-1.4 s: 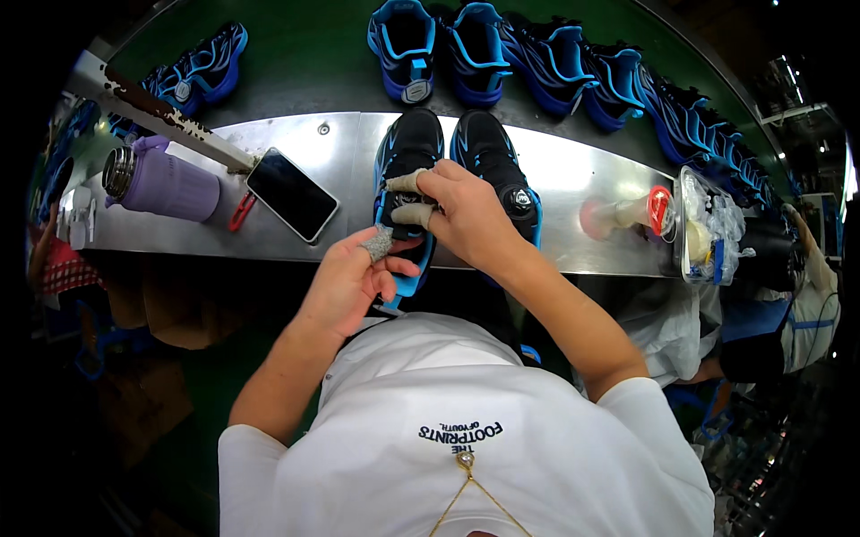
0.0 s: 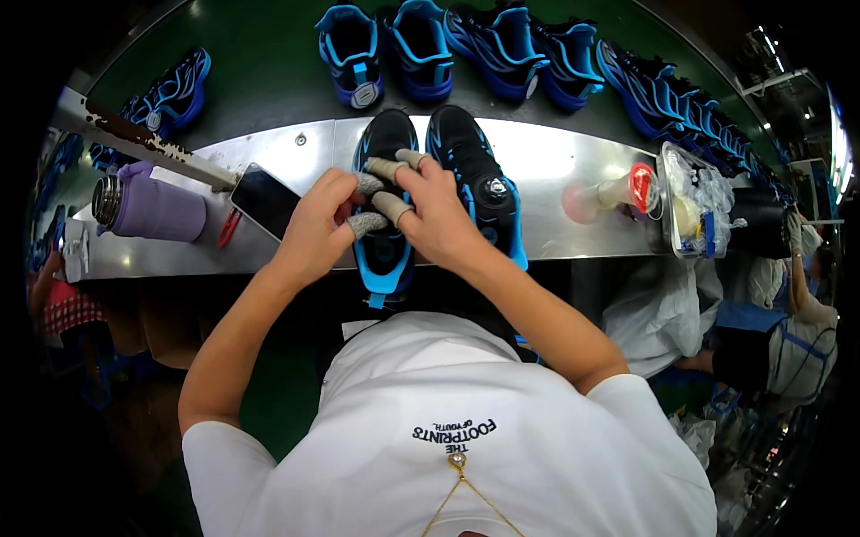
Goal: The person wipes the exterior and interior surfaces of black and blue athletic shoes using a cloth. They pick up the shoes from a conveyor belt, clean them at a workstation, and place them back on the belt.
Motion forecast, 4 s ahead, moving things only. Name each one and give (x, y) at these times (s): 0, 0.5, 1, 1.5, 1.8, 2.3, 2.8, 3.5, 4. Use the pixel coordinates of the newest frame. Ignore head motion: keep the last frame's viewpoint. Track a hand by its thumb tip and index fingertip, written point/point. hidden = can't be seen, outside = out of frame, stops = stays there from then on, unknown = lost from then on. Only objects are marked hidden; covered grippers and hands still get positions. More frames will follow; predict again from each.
black and blue athletic shoe: (384, 201) (373, 188) (290, 193) (254, 43) (271, 48) stops
black and blue athletic shoe: (477, 185) (447, 191) (383, 224) (307, 36) (322, 41) stops
black and blue athletic shoe: (351, 54) (351, 54) (337, 43) (451, 25) (450, 61) (407, 185) (411, 187) (426, 192) (431, 194)
black and blue athletic shoe: (421, 50) (421, 50) (404, 24) (515, 49) (521, 92) (475, 199) (479, 201) (495, 209) (492, 216)
left hand: (380, 225)/(370, 197) (451, 291)/(461, 247) (348, 298)/(343, 253) (318, 72)/(306, 54) (359, 84)/(340, 57) (388, 179)/(393, 141) (407, 213)/(424, 173) (414, 234)/(436, 199) (429, 231)/(441, 196)
right hand: (382, 202)/(378, 165) (467, 190)/(474, 171) (343, 93)/(358, 55) (477, 67)/(492, 54) (474, 101)/(487, 86) (510, 196)/(505, 152) (490, 208)/(478, 164) (503, 247)/(492, 207) (496, 246)/(489, 227)

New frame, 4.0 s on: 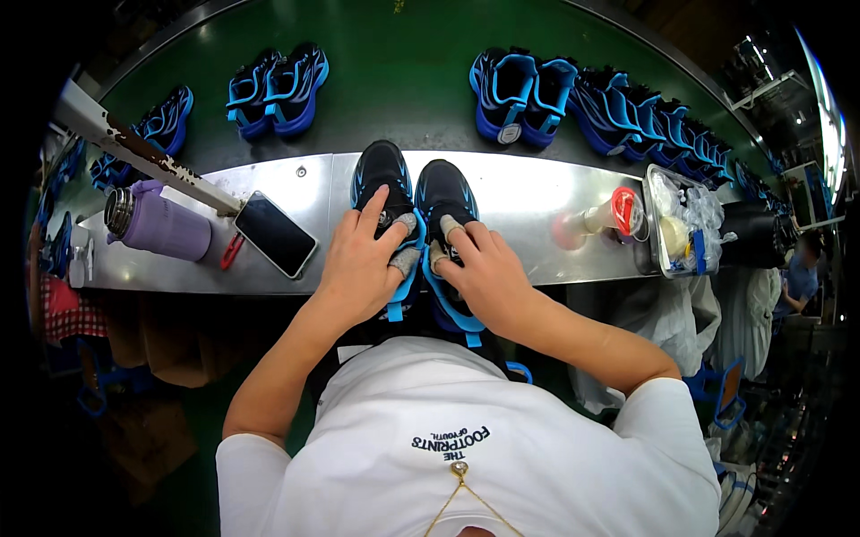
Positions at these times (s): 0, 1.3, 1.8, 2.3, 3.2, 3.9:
black and blue athletic shoe: (449, 242) (463, 250) (465, 250) (466, 250) (457, 240) (454, 240)
left hand: (391, 259)/(402, 226) (403, 246)/(413, 219) (393, 244)/(407, 232) (401, 236)/(413, 210) (464, 287)/(480, 285) (462, 288)/(478, 287)
right hand: (456, 271)/(448, 253) (469, 270)/(465, 245) (478, 279)/(460, 250) (475, 272)/(468, 243) (470, 265)/(458, 234) (466, 275)/(457, 246)

